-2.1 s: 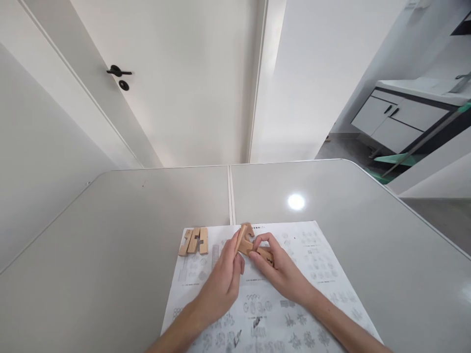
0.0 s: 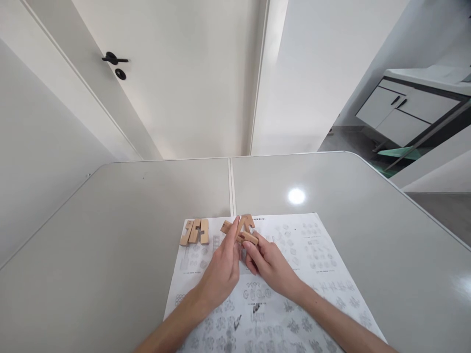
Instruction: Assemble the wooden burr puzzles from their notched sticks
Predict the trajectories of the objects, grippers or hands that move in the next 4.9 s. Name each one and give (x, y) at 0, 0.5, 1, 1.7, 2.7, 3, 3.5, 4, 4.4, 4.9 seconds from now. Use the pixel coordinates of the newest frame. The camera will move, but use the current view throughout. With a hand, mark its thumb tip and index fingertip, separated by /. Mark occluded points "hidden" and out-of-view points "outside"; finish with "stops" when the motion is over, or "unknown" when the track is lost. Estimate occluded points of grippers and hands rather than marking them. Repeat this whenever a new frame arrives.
flat slotted wooden slat: (240, 227) (238, 226) (241, 225) (238, 240) (237, 237) (244, 246) (242, 263) (234, 262) (239, 268) (241, 259)
flat slotted wooden slat: (242, 234) (242, 234) (245, 230) (241, 254) (241, 253) (247, 263) (247, 278) (238, 275) stops
flat slotted wooden slat: (249, 224) (249, 224) (249, 224) (251, 232) (269, 220) (261, 238) (258, 255) (251, 251) (241, 255) (237, 259)
left hand: (239, 246)/(239, 218) (238, 244)/(237, 217) (235, 236)/(223, 212) (232, 229)/(239, 243) (232, 229)/(237, 240) (240, 236)/(243, 249) (246, 242)/(240, 258) (240, 239)/(238, 256) (239, 237)/(236, 253) (235, 235)/(245, 245)
right hand: (246, 241)/(249, 255) (246, 241)/(240, 247) (251, 237)/(251, 250) (252, 250)/(245, 220) (270, 219)/(265, 230) (263, 232)/(255, 243) (259, 249)/(250, 252) (259, 243)/(247, 246) (254, 247)/(248, 249) (249, 250)/(249, 252)

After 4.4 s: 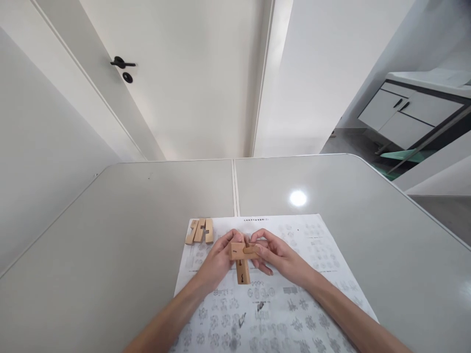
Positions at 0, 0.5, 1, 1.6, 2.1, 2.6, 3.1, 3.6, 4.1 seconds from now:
flat slotted wooden slat: (244, 265) (245, 256) (238, 263) (281, 202) (312, 203) stops
flat slotted wooden slat: (243, 273) (245, 273) (235, 274) (282, 200) (311, 206) stops
flat slotted wooden slat: (246, 252) (242, 256) (233, 262) (283, 203) (314, 203) stops
pale notched wooden stick: (191, 231) (191, 231) (191, 231) (191, 231) (191, 231) (211, 240) (230, 247) (228, 235) (227, 230)
pale notched wooden stick: (199, 230) (199, 230) (199, 230) (199, 230) (199, 230) (206, 230) (236, 230) stops
pale notched wooden stick: (210, 230) (210, 230) (210, 230) (210, 230) (210, 230) (213, 230) (246, 230) (246, 238) (264, 225)
left hand: (243, 234)/(240, 251) (240, 232)/(250, 242) (239, 233)/(247, 247) (233, 224)/(246, 222) (228, 227)/(233, 232) (201, 210)/(215, 210) (237, 266)/(234, 219) (237, 250)/(234, 223) (237, 240)/(229, 216)
right hand: (258, 244)/(252, 247) (254, 247)/(254, 249) (249, 257)/(253, 260) (284, 213)/(283, 217) (267, 224)/(266, 231) (260, 231)/(262, 239) (249, 253)/(245, 221) (249, 253)/(243, 227) (276, 228)/(256, 217)

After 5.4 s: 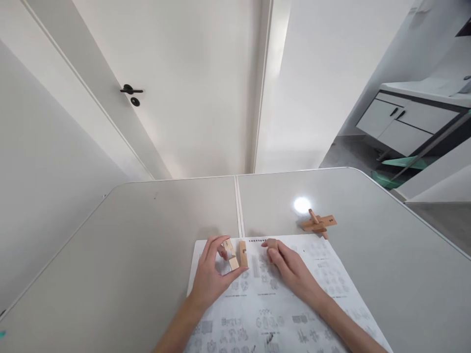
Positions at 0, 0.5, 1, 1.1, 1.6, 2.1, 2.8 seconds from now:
pale notched wooden stick: (230, 255) (238, 257) (225, 254) (227, 258) (229, 298) outside hidden
pale notched wooden stick: (243, 254) (243, 254) (242, 255) (242, 256) (240, 264) outside outside
pale notched wooden stick: (265, 245) (265, 252) hidden hidden hidden (271, 259) (271, 259)
left hand: (243, 265)/(231, 239) (248, 270)/(236, 239) (235, 266)/(223, 240) (236, 272)/(224, 245) (238, 317)/(225, 278) outside/(229, 326) outside/(278, 339)
right hand: (272, 248)/(262, 251) (267, 258)/(261, 243) (249, 273)/(240, 255) (246, 270)/(238, 254) (248, 274)/(247, 276) outside outside

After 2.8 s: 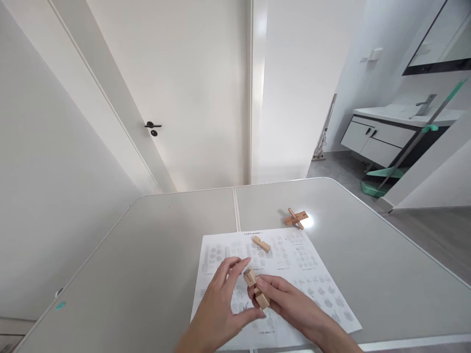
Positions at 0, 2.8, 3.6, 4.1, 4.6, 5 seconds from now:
pale notched wooden stick: hidden (224, 290) (235, 291) (231, 290) (230, 293) (230, 295)
pale notched wooden stick: (257, 289) (223, 282) (229, 278) (224, 280) (223, 284) (223, 286)
left hand: (259, 311)/(254, 264) (220, 278)/(227, 270) (239, 304)/(234, 272) (235, 305)/(234, 276) (232, 311)/(232, 279) (232, 313)/(231, 281)
right hand: (256, 278)/(251, 299) (231, 275)/(228, 285) (237, 266)/(236, 282) (234, 267)/(233, 284) (232, 271)/(233, 289) (232, 272)/(233, 289)

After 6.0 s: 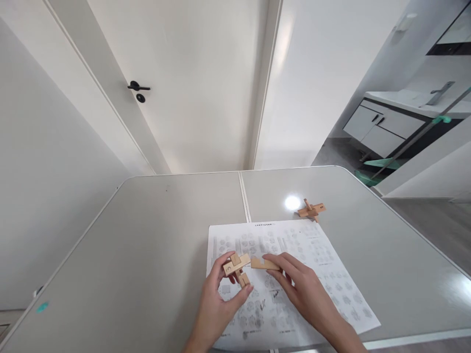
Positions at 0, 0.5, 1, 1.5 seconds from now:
pale notched wooden stick: (241, 274) (250, 281) (260, 293) (263, 298)
pale notched wooden stick: (236, 264) (246, 270) (252, 285) (252, 286)
pale notched wooden stick: (266, 265) (264, 278) (267, 290) (270, 289)
left hand: (247, 283)/(235, 255) (254, 293)/(246, 259) (268, 314)/(266, 274) (270, 321)/(268, 276)
right hand: (274, 271)/(264, 260) (273, 285)/(257, 273) (274, 296)/(259, 290) (274, 287)/(265, 295)

